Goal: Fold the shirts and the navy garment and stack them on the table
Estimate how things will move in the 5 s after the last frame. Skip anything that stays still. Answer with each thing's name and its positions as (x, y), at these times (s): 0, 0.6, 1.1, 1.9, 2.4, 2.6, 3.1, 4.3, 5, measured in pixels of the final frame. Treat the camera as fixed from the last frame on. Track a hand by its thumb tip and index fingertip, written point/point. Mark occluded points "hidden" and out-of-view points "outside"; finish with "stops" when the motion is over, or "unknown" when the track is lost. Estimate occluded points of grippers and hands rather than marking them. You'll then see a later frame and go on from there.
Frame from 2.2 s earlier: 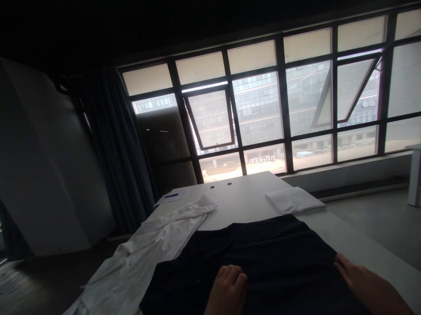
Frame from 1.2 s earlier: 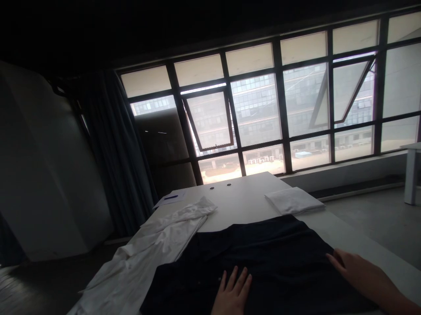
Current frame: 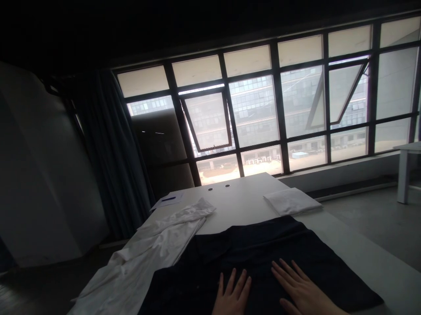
navy garment: (257, 268) (257, 268) (257, 268) (255, 275) (253, 272) (254, 272) (260, 282) (267, 289) (269, 289)
left hand: (252, 307)/(253, 278) (209, 308)/(207, 276) outside/(193, 289) (200, 251)/(193, 247) (200, 240)/(196, 245) (200, 239)/(196, 244) (191, 261)/(190, 267) (213, 277)/(220, 270) (240, 290)/(245, 288)
right hand: (283, 304)/(270, 271) (323, 283)/(313, 255) (320, 288)/(308, 260) (299, 227)/(297, 224) (295, 224)/(295, 223) (294, 221)/(293, 221) (318, 238)/(316, 239) (330, 259)/(324, 257) (338, 271)/(335, 270)

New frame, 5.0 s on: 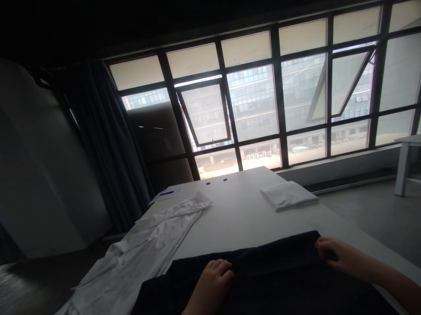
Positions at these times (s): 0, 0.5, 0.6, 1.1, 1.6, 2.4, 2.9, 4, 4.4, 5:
left hand: (229, 281)/(235, 278) (238, 294)/(236, 285) (239, 299)/(237, 284) (237, 294)/(237, 284) (237, 293)/(235, 262) (239, 294)/(235, 263) (239, 290)/(229, 259) (176, 267)/(182, 259) (219, 271)/(220, 254) (226, 297)/(208, 263)
right hand: (328, 262)/(324, 262) (319, 251)/(319, 253) (315, 242)/(315, 241) (320, 234)/(318, 230) (312, 231)/(315, 230) (316, 234)/(314, 234) (285, 265)/(278, 246) (288, 267)/(283, 244) (286, 268)/(273, 245) (311, 245)/(311, 229)

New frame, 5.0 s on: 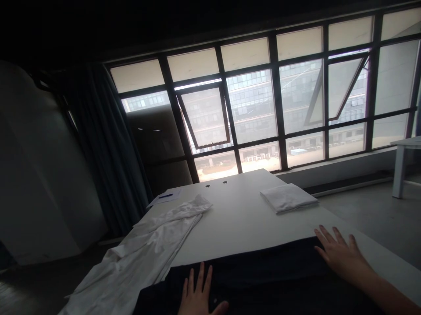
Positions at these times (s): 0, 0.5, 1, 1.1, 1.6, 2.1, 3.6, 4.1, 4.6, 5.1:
navy garment: (257, 283) (256, 283) (260, 278) (261, 278) (261, 275) (260, 273) hidden (263, 275) stops
left hand: (228, 303)/(209, 268) outside/(205, 274) (220, 284)/(212, 260) (216, 283)/(207, 260) (212, 276)/(201, 257) (206, 276)/(199, 256) (211, 290)/(206, 265) (211, 290)/(207, 264) (210, 290)/(207, 265) (218, 285)/(218, 264)
right hand: (313, 247)/(312, 232) (290, 276)/(280, 250) (301, 248)/(293, 233) (303, 248)/(297, 232) (298, 255)/(293, 237) (287, 254)/(279, 239) unknown

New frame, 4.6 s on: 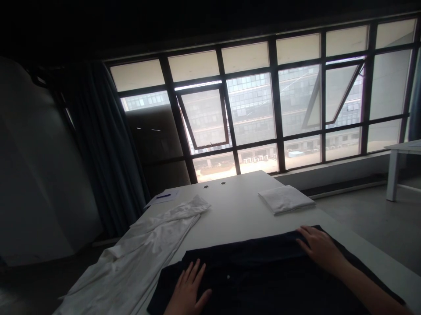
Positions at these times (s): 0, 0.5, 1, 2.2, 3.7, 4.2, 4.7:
navy garment: (260, 275) (260, 275) (260, 275) (265, 274) (297, 270) stops
left hand: (209, 290)/(206, 265) (217, 285)/(217, 264) (207, 289)/(198, 263) (169, 267)/(174, 268) unknown
right hand: (300, 241)/(297, 233) (308, 242)/(305, 231) (304, 250)/(299, 236) (253, 281)/(244, 250) (256, 301)/(260, 307) (263, 304)/(266, 310) (275, 314)/outside

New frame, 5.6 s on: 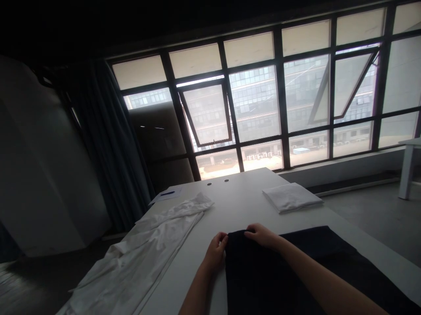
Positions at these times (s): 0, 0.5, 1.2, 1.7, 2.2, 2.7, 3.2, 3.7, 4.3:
left hand: (229, 236)/(230, 240) (230, 235)/(232, 239) (228, 233)/(229, 241) (229, 236)/(227, 243) (225, 236)/(226, 242) (226, 237)/(226, 244) (238, 244)/(239, 238) (263, 269)/(251, 242) (264, 269)/(249, 242)
right hand: (245, 235)/(246, 236) (253, 234)/(255, 239) (255, 238)/(253, 234) outside outside (254, 234)/(255, 238) (255, 238)/(253, 237) (250, 245)/(245, 237) (285, 248)/(282, 232)

